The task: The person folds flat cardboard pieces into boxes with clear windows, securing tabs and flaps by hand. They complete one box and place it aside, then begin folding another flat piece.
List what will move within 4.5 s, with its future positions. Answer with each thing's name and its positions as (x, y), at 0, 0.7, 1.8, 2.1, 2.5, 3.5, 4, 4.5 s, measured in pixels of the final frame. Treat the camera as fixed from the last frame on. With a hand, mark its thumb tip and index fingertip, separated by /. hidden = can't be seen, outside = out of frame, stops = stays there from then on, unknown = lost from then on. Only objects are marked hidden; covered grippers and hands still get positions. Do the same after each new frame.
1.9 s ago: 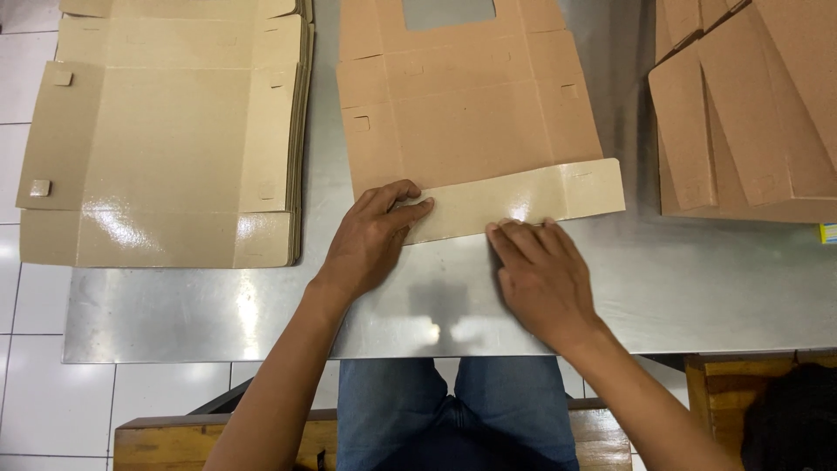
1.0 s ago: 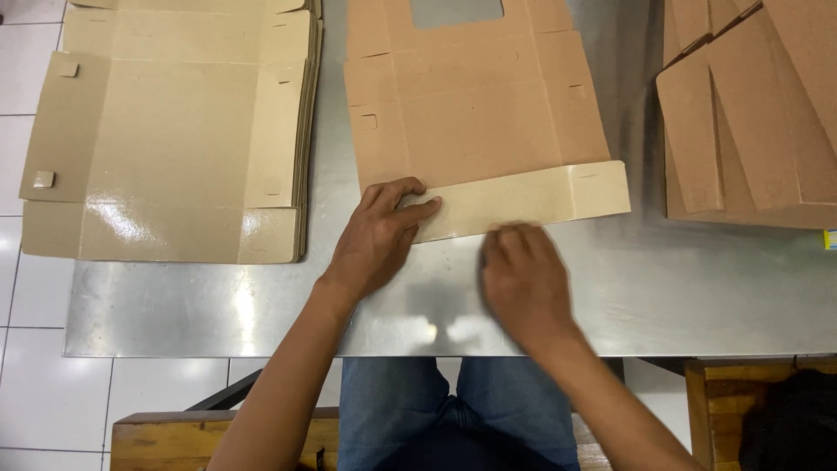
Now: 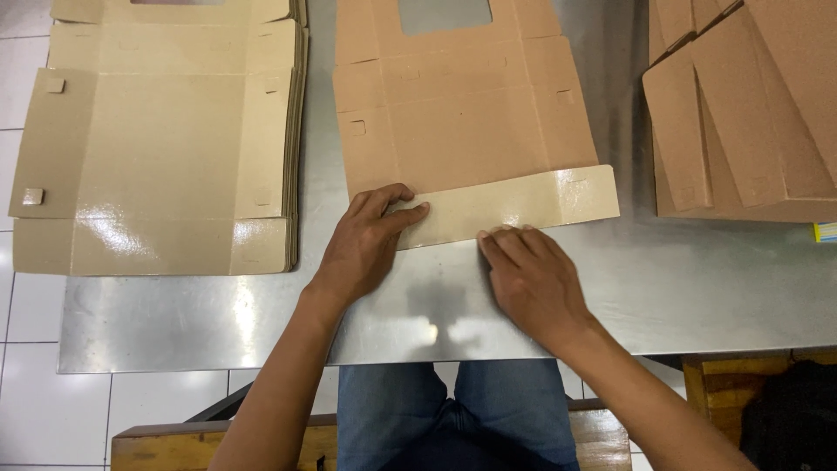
brown cardboard box blank with window: (467, 120) (462, 120) (468, 121) (467, 121) (466, 122) (467, 118) (476, 150) (474, 190)
left hand: (399, 224)/(423, 214) (401, 224)/(423, 214) (402, 223)/(422, 213) (402, 224)/(422, 213) (414, 240)/(424, 215) (403, 259)/(413, 203) (357, 271)/(391, 247) (382, 316)/(400, 287)
right hand: (498, 251)/(481, 241) (554, 244)/(546, 227) (488, 262)/(478, 242) (545, 250)/(532, 235) (563, 243)/(568, 220) (624, 166)/(625, 145) (651, 211)/(642, 195) (735, 233)/(662, 222)

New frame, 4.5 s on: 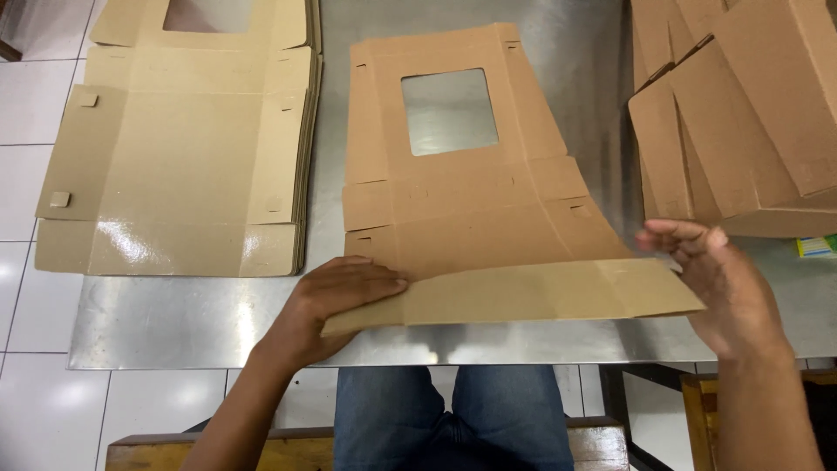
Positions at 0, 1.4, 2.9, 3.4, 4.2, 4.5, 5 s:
brown cardboard box blank with window: (473, 196) (479, 169) (477, 141) (459, 145) (458, 148) (462, 148) (465, 145)
left hand: (386, 311)/(403, 285) (388, 235)/(382, 230) (478, 211)/(440, 160) (476, 210)/(435, 161) (465, 198)/(436, 157) (449, 191)/(437, 157) (437, 181)/(433, 158)
right hand: (715, 241)/(649, 233) (562, 213)/(562, 200) (532, 124)/(539, 84) (428, 94)/(462, 108) (463, 147)/(466, 120) (486, 179)/(494, 148) (463, 234)/(456, 216)

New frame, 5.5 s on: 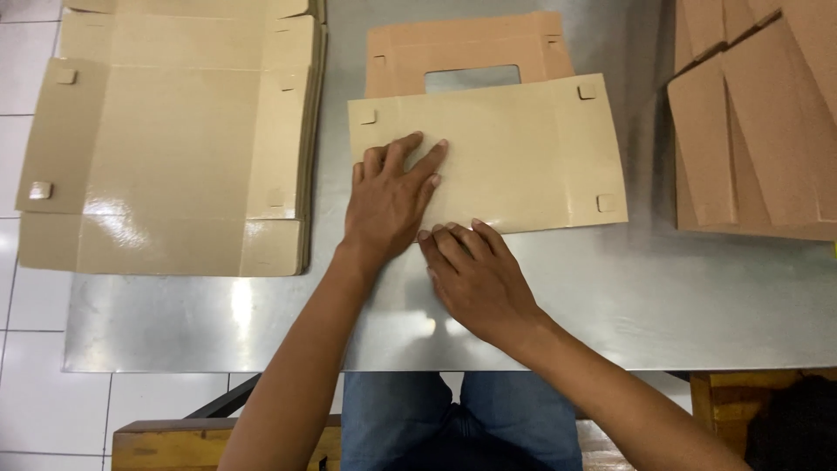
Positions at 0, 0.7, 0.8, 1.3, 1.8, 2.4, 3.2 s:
right hand: (430, 267)/(426, 243) (544, 252)/(539, 231) (547, 250)/(542, 230) (418, 275)/(416, 248) (499, 263)/(496, 239) (473, 261)/(476, 240) (514, 261)/(513, 236)

